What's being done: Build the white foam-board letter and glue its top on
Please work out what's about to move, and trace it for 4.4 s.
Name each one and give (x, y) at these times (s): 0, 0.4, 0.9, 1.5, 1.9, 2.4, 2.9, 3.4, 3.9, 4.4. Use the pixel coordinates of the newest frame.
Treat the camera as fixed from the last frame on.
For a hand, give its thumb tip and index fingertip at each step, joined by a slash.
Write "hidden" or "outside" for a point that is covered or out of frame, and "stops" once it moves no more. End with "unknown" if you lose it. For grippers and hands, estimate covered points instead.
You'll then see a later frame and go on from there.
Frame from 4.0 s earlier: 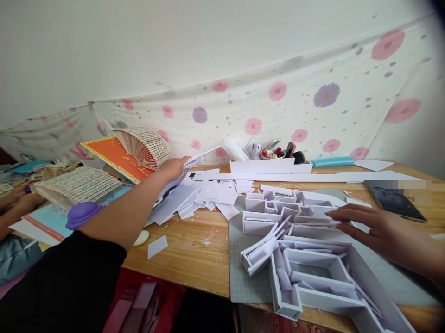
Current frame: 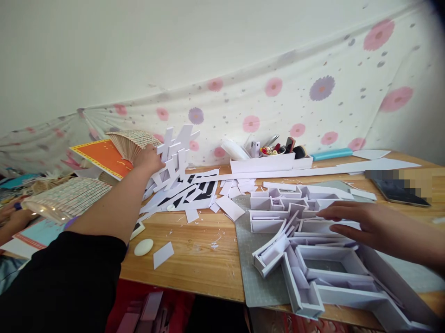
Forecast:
flat white foam-board character cutout: (174, 154) (177, 154) (177, 156) (202, 149) (279, 190) (308, 238) (311, 244) (325, 217) (235, 221) (292, 225)
bunch of white foam-board and paper sheets: (160, 179) (159, 175) (160, 176) (190, 209) stops
left hand: (167, 164)/(162, 152) (168, 163)/(172, 164) (175, 173)/(176, 173) (183, 150)/(182, 148) (253, 196)/(250, 194) (271, 239)/(260, 221) (278, 284)/(268, 248) (309, 287)/(305, 248) (289, 266)/(286, 256) (347, 285)/(324, 249)
right hand: (331, 225)/(315, 218) (335, 228)/(318, 220) (337, 229)/(320, 222) (349, 234)/(326, 224) (347, 206)/(332, 185) (367, 252)/(351, 231) (375, 262)/(359, 240) (423, 234)/(411, 223) (320, 324)/(307, 232) (375, 316)/(345, 233)

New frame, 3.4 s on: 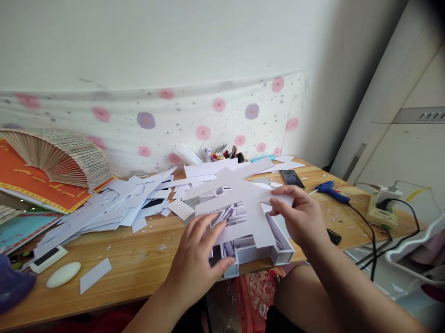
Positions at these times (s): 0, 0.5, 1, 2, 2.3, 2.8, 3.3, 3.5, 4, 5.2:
flat white foam-board character cutout: (236, 199) (163, 207) (215, 208) (237, 221) (238, 221) (239, 221) (241, 219) stops
blue hot glue gun: (329, 190) (329, 190) (329, 190) (329, 190) (329, 190) (329, 190) (329, 190) (330, 186) (332, 178) (312, 179)
left hand: (227, 251)/(226, 224) (197, 228)/(200, 225) (239, 236)/(232, 219) (228, 264)/(228, 257) (227, 262)/(232, 262) (229, 265)/(239, 252) (231, 263)/(241, 252) (241, 260)/(241, 260) (238, 248)/(240, 248) (241, 248)/(245, 246)
right hand: (272, 198)/(273, 195) (220, 263)/(219, 209) (254, 251)/(249, 209) (273, 251)/(268, 224) (277, 251)/(271, 229) (280, 254)/(275, 233) (283, 236)/(281, 219) (322, 192)/(320, 189) (327, 179)/(329, 179) (312, 204)/(300, 187)

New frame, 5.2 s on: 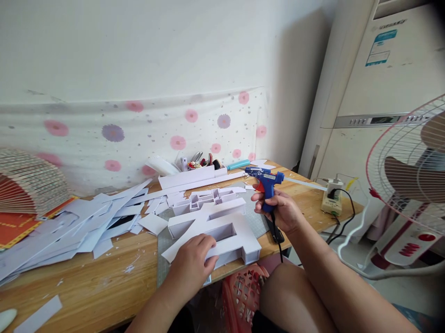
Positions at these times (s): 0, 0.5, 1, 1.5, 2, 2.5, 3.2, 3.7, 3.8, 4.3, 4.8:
flat white foam-board character cutout: (213, 226) (212, 226) (212, 226) (212, 226) (211, 226) (212, 225) (212, 226) (212, 225) (212, 223) (212, 216) (211, 220)
blue hot glue gun: (266, 180) (262, 186) (258, 195) (261, 196) (249, 198) (254, 201) (266, 201) stops
left hand: (211, 255)/(215, 252) (212, 256)/(217, 250) (220, 255)/(215, 251) (219, 253)/(214, 251) (220, 253)/(216, 249) (219, 253)/(216, 249) (219, 253)/(216, 250) (220, 252)/(216, 248) (221, 251)/(217, 248) (218, 249)/(215, 243) (218, 250)/(217, 243)
right hand: (268, 202)/(258, 189) (261, 195)/(257, 199) (248, 206)/(250, 205) (253, 208)/(254, 209) (242, 209)/(248, 212) (245, 211)/(250, 213) (260, 208)/(268, 215) (262, 211)/(271, 217) (262, 211)/(271, 217) (262, 212)/(270, 218) (263, 212)/(266, 213)

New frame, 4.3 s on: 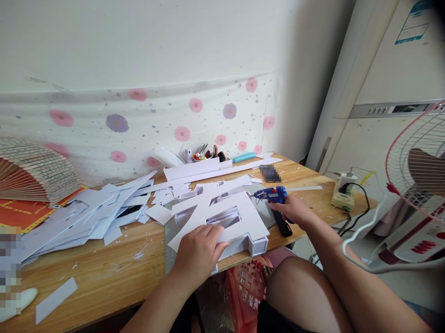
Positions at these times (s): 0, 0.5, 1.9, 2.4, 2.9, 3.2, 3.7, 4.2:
flat white foam-board character cutout: (218, 207) (218, 211) (219, 215) stops
blue hot glue gun: (274, 195) (275, 194) (276, 195) (277, 194) (278, 194) (278, 194) (275, 193) (262, 196)
left hand: (224, 241)/(221, 234) (225, 241)/(223, 234) (229, 244)/(225, 241) (229, 245)/(224, 242) (227, 246)/(225, 243) (226, 246)/(224, 243) (231, 247)/(226, 240) (240, 244)/(244, 233)

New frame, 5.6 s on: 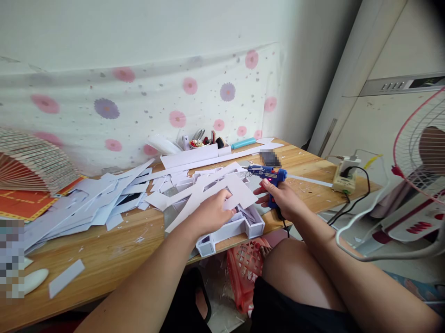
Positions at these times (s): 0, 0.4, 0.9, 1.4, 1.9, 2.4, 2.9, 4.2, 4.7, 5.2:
flat white foam-board character cutout: (213, 191) (216, 192) (214, 192) (210, 189) (159, 200) (160, 203) (160, 209) stops
blue hot glue gun: (271, 176) (268, 177) (267, 177) (276, 177) (274, 193) (272, 196) (270, 198) (272, 201) stops
left hand: (234, 211)/(233, 204) (233, 216)/(237, 207) (231, 213)/(236, 204) (228, 207)/(229, 198) (182, 206)/(182, 199) (181, 212)/(178, 201) (197, 211)/(200, 209) (236, 214)/(233, 200) stops
right hand: (261, 180)/(260, 186) (259, 180)/(258, 186) (259, 181)/(257, 187) (264, 181)/(264, 186) (271, 208)/(272, 206) unknown

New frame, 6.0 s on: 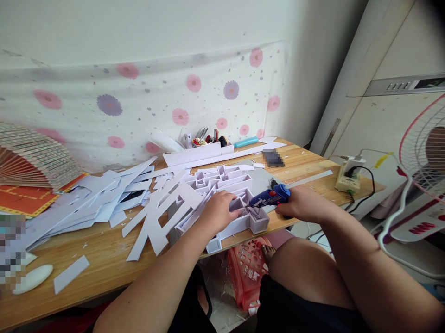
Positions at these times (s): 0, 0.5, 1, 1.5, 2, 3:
blue hot glue gun: (274, 195) (276, 196) (271, 193) (267, 190) (267, 191) (279, 190)
right hand: (282, 207)/(284, 210) (282, 208)/(285, 209) (276, 205)/(277, 206) (271, 201)/(272, 201) (271, 201)/(271, 201) (280, 203)/(280, 202)

